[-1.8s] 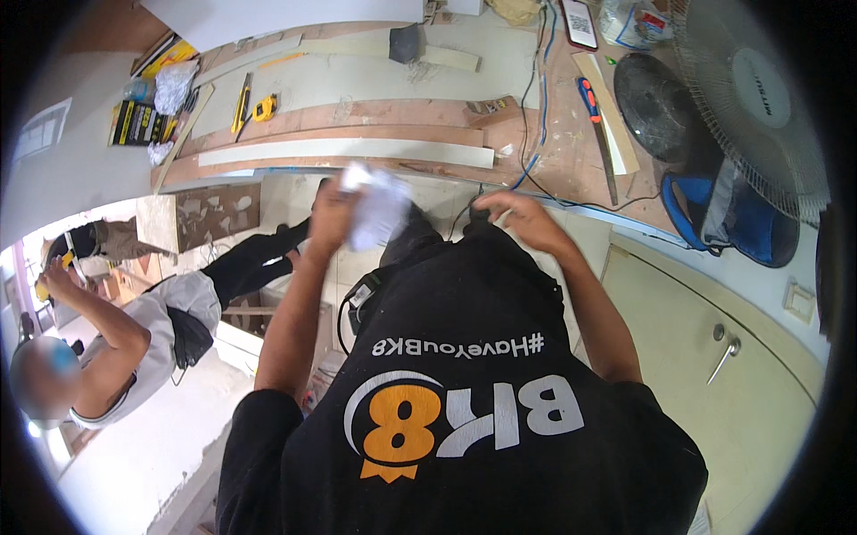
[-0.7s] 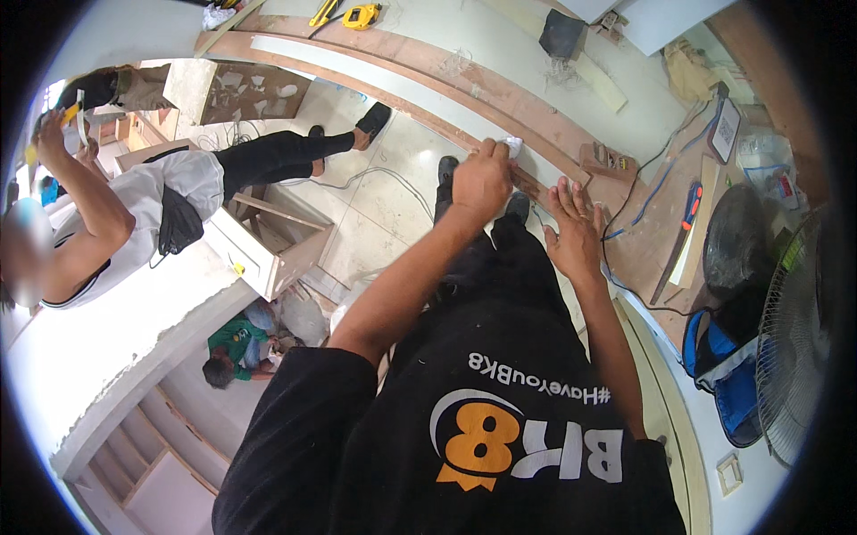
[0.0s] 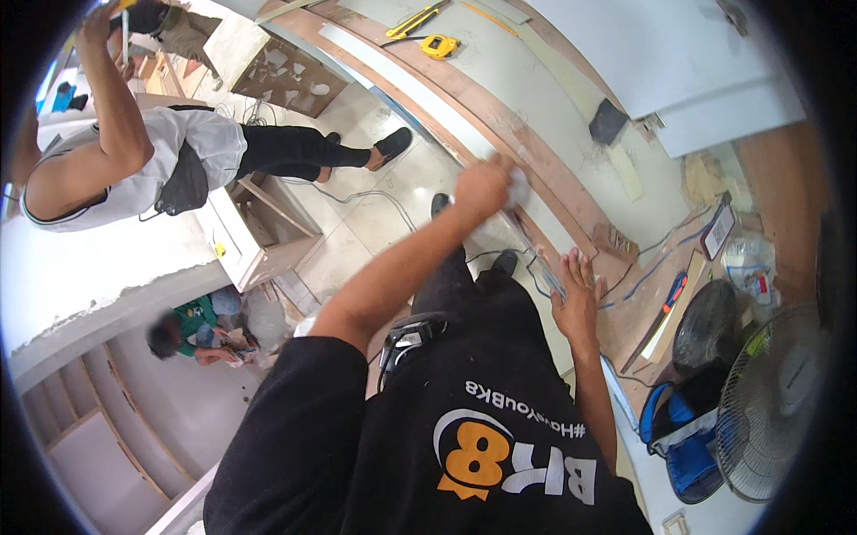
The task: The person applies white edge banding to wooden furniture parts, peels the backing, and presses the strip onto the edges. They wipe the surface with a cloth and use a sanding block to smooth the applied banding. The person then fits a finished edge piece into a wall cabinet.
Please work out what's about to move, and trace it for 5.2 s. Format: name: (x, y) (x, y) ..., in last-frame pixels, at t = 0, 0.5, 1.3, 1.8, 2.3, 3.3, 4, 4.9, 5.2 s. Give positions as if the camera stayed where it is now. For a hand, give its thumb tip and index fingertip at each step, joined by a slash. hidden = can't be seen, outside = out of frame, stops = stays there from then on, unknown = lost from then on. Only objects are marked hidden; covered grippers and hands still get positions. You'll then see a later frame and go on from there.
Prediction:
white cloth: (516, 189) (494, 166) (534, 213) (333, 36) (403, 33) (471, 82) stops
long white edge banding strip: (462, 138) (445, 116) (448, 115) (424, 99) (458, 131) (537, 174) (390, 26) (380, 29) (386, 44)
left hand: (504, 184)/(504, 171) (481, 160)/(480, 156) (528, 223)/(533, 207) (329, 30)/(324, 29) (411, 12)/(403, 13) (419, 151)/(416, 131) (213, 128)/(224, 98) (263, 113)/(275, 104) (289, 138)/(299, 103)
right hand: (558, 295)/(565, 258) (561, 301)/(569, 263) (564, 302)/(568, 268) (565, 298)/(573, 276) (567, 280)/(580, 256) (675, 228)/(666, 198) unknown

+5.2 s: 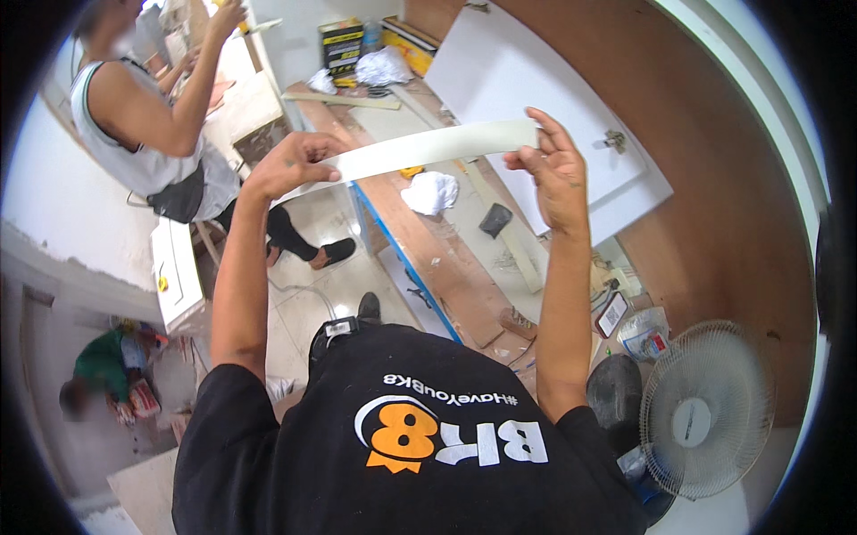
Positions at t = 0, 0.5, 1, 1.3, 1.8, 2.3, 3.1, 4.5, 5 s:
long white edge banding strip: (408, 148) (431, 167) (431, 174) (447, 181) (397, 190) (379, 208) (356, 206) (365, 173) (353, 175)
left hand: (337, 178)/(349, 162) (346, 195)/(358, 170) (341, 189)/(352, 155) (363, 182)/(386, 152) (344, 190)/(351, 193) (214, 184)/(214, 183) (162, 172)/(169, 166) (340, 124)/(346, 126) (354, 155)/(348, 134)
right hand: (518, 148)/(527, 111) (556, 193)/(564, 190) (592, 229)/(600, 227) (597, 243)/(598, 236) (562, 272)/(558, 266) (599, 279)/(597, 279) (583, 275)/(583, 267) (362, 185)/(350, 178) (355, 190)/(339, 178)

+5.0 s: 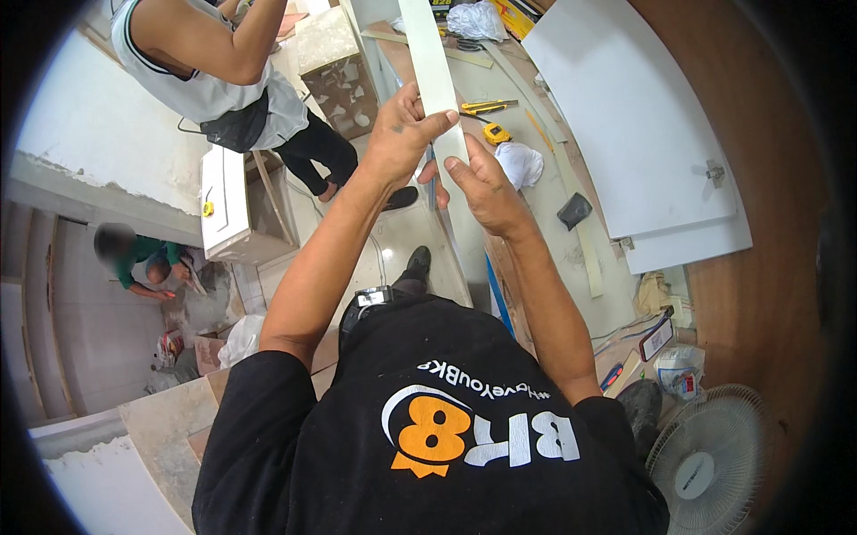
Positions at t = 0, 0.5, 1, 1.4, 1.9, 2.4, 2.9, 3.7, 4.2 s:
long white edge banding strip: (449, 138) (438, 140) (427, 149) (425, 155) (425, 159) (425, 166) (418, 168) (422, 176) (421, 175)
left hand: (454, 116)/(448, 89) (440, 124)/(441, 101) (428, 132)/(432, 111) (422, 138)/(426, 117) (428, 137)/(424, 121) (424, 148)/(429, 122) (417, 149)/(423, 125) (422, 154)/(425, 131) (424, 162)/(428, 136)
right hand: (449, 157)/(431, 138) (440, 165)/(428, 142) (432, 175)/(424, 144) (429, 179)/(419, 167) (426, 181)/(416, 174) (426, 186)/(411, 173) (423, 192)/(414, 166) (425, 196)/(415, 175) (426, 199)/(418, 180)

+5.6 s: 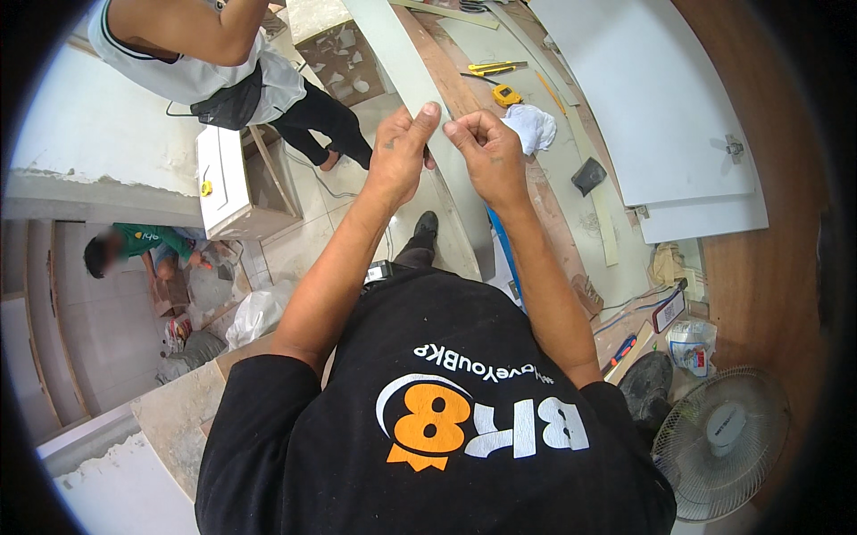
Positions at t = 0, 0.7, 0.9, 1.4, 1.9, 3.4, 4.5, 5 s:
long white edge banding strip: (446, 154) (447, 158) (450, 160) (444, 150) (443, 126) (455, 121) (454, 147) (462, 153)
left hand: (433, 102)/(442, 114) (432, 105)/(444, 117) (432, 107)/(446, 121) (438, 109)/(439, 107) (450, 133)/(437, 119) (464, 129)/(456, 117) (447, 108)/(435, 103) (458, 124)/(440, 98)
right hand: (448, 127)/(451, 133) (449, 139)/(449, 141) (455, 140)/(448, 139) (452, 161)/(450, 141) (450, 152)/(453, 130) (462, 156)/(463, 129) (468, 165)/(466, 163) (464, 174)/(455, 153)

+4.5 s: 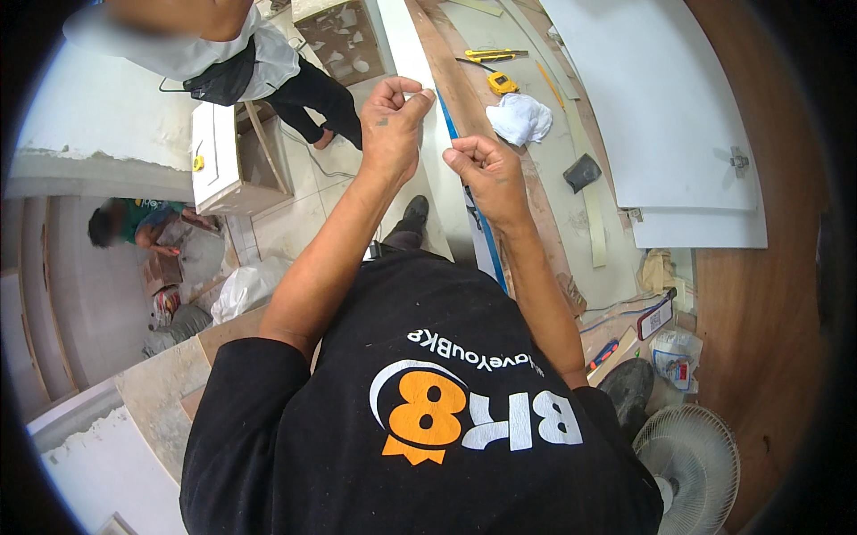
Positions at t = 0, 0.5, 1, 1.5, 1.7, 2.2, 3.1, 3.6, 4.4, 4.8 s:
long white edge banding strip: (434, 134) (442, 140) (438, 124) (439, 125) (440, 125) (454, 153) (439, 129) (437, 111) (409, 88) (408, 94)
left hand: (429, 94)/(417, 88) (439, 111)/(424, 83) (449, 134)/(429, 86) (444, 139)/(432, 89) (443, 138)/(433, 89) (436, 118)/(425, 81) (429, 89)/(413, 72) (425, 77)/(428, 75) outside outside
right hand: (447, 153)/(446, 151) (441, 163)/(435, 140) (442, 163)/(436, 133) (443, 164)/(437, 136) (441, 164)/(436, 135) (467, 151)/(444, 135) (462, 184)/(468, 141) (468, 186)/(487, 139) (520, 256)/(536, 211) (518, 263)/(536, 218)

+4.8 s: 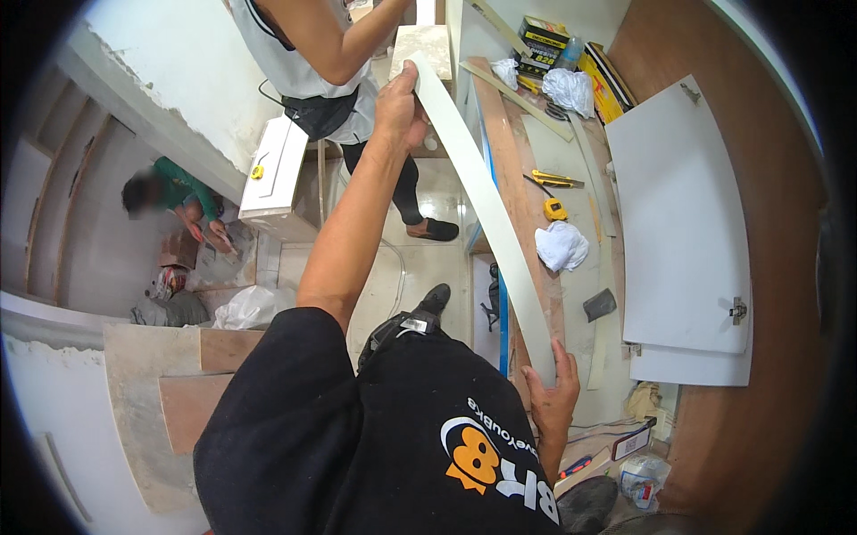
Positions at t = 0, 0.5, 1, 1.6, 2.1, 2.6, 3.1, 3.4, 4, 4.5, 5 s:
long white edge banding strip: (491, 211) (480, 203) (476, 216) (526, 260) (516, 280) (513, 277) (516, 275) (517, 275) (513, 259) (514, 255) (520, 264)
left hand: (410, 64)/(429, 71) (436, 94)/(428, 80) (442, 121)/(433, 100) (526, 240)/(523, 215) (512, 247)/(505, 237) (510, 251)/(499, 243) (492, 261)/(489, 262) (506, 303)/(496, 305) (500, 304)/(495, 304) (470, 259)/(464, 259) (498, 197)/(497, 195)
right hand: (530, 373)/(556, 340) (523, 366)/(548, 336) (509, 366)/(534, 337) (514, 304)/(544, 279) (526, 393)/(531, 391) (515, 397)/(521, 396) (506, 404)/(529, 395) (511, 401)/(531, 392) (514, 401)/(533, 392) (524, 406)/(529, 399) (526, 409)/(535, 404)

